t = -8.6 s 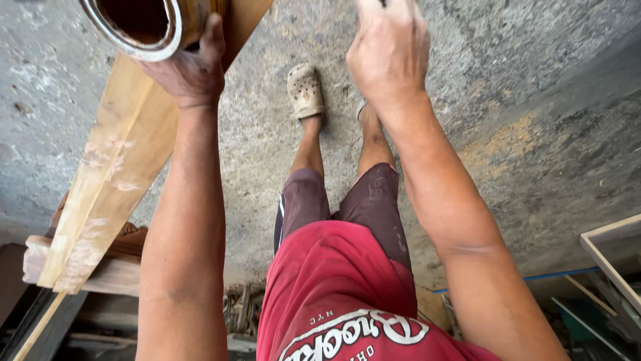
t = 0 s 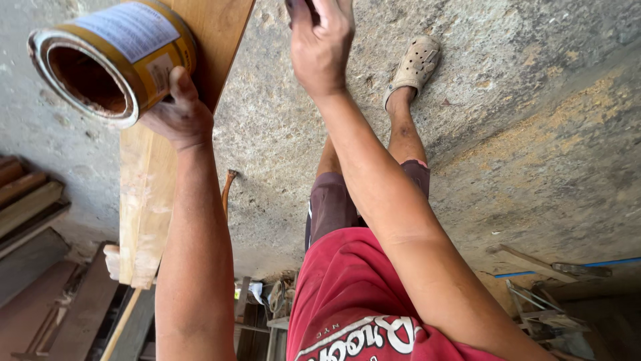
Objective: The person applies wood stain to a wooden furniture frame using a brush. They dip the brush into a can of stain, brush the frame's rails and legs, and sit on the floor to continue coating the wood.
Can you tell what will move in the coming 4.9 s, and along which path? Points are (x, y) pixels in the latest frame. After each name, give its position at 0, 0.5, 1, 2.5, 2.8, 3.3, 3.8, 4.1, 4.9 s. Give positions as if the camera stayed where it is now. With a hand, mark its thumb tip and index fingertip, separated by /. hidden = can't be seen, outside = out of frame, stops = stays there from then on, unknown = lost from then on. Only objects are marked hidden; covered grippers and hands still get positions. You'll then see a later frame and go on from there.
yellow open tin can: (115, 60) (111, 66) (121, 68) (518, 156) (567, 130) (621, 47) outside hidden outside
dark-handled putty knife: hidden (350, 25) (447, 121) (522, 171) (553, 131) (602, 67) outside hidden hidden
left hand: (163, 6)/outside (164, 10)/(103, 5) (162, 5)/outside (494, 170)/(532, 123) (538, 151)/(581, 90) (547, 84)/outside outside unknown

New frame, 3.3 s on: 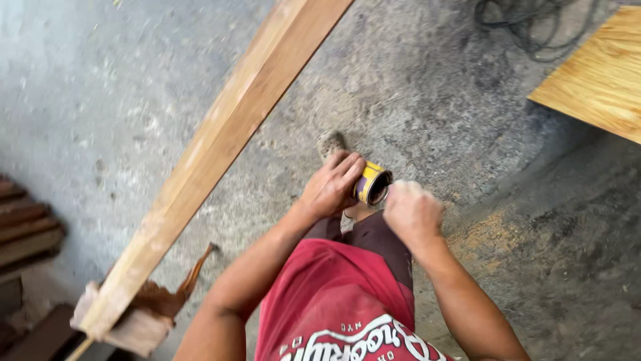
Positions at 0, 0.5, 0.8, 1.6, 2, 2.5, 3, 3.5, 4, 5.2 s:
yellow open tin can: (372, 183) (381, 121) (399, 71) (258, 18) outside outside outside stops
dark-handled putty knife: (385, 193) (427, 138) (479, 91) outside outside outside outside outside outside outside
left hand: (356, 194)/(368, 156) (378, 142)/(367, 90) (411, 89)/(379, 40) (293, 27)/(234, 27) (295, 19)/(236, 5) (289, 13)/outside (288, 9)/outside stops
right hand: (391, 187)/(397, 194) (445, 139)/(449, 143) (507, 87)/(511, 93) outside outside outside outside outside outside outside

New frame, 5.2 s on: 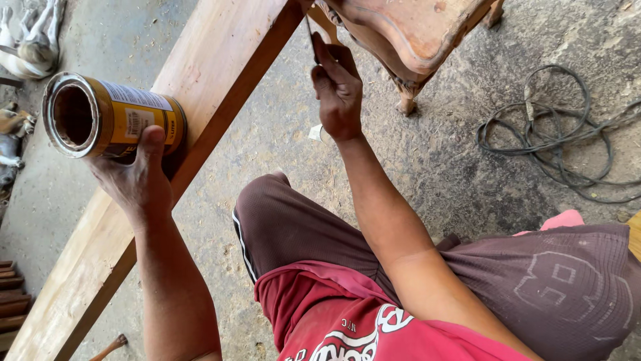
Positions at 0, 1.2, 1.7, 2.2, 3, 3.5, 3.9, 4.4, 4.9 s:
dark-handled putty knife: (312, 42) (311, 32) (304, 39) (305, 32) (313, 45) (302, 43) (309, 33) (304, 35) (295, 43)
right hand: (316, 68)/(316, 38) (315, 62)/(321, 36) (301, 67)/(309, 40) (308, 65)/(315, 35) (314, 63)/(321, 33) (308, 74)/(309, 44) (309, 59)/(317, 28) (305, 64)/(307, 32) (306, 73)/(304, 46)

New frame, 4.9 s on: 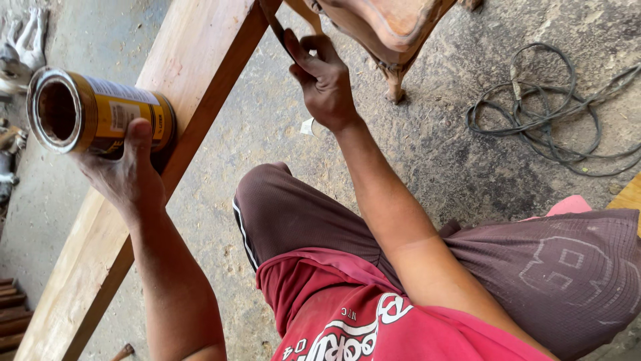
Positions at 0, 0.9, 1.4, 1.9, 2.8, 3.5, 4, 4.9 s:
dark-handled putty knife: (279, 32) (291, 30) (292, 37) (291, 32) (290, 30) (305, 31) (297, 30) (305, 26)
right hand: (293, 63)/(288, 34) (300, 63)/(295, 34) (297, 62)/(297, 32) (307, 53)/(299, 26) (294, 56)/(297, 27) (311, 53)/(303, 26) (300, 59)/(298, 26) (316, 53)/(307, 26)

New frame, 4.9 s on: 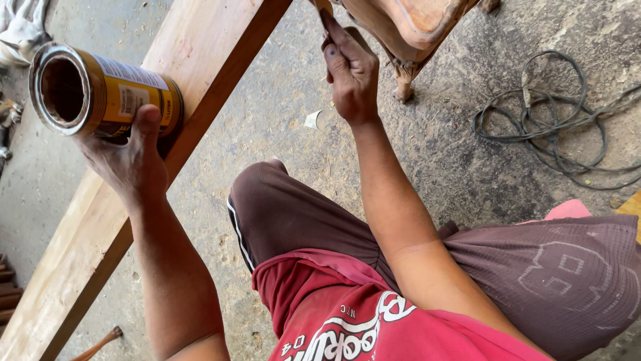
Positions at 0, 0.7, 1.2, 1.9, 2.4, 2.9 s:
yellow open tin can: (104, 96) (106, 98) (104, 96) (101, 95) (106, 96) (130, 92)
dark-handled putty knife: (322, 17) (304, 22) (312, 16) (305, 31) (315, 27) (331, 18)
left hand: (150, 116)/(85, 97) (149, 115)/(85, 94) (151, 113)/(85, 94) (155, 119)/(83, 95) (151, 112)/(81, 91) (181, 105)/(114, 85)
right hand: (331, 45)/(324, 17) (312, 45)/(317, 14) (316, 51)/(318, 17) (311, 49)/(316, 17) (311, 60)/(310, 31) (347, 47)/(334, 29)

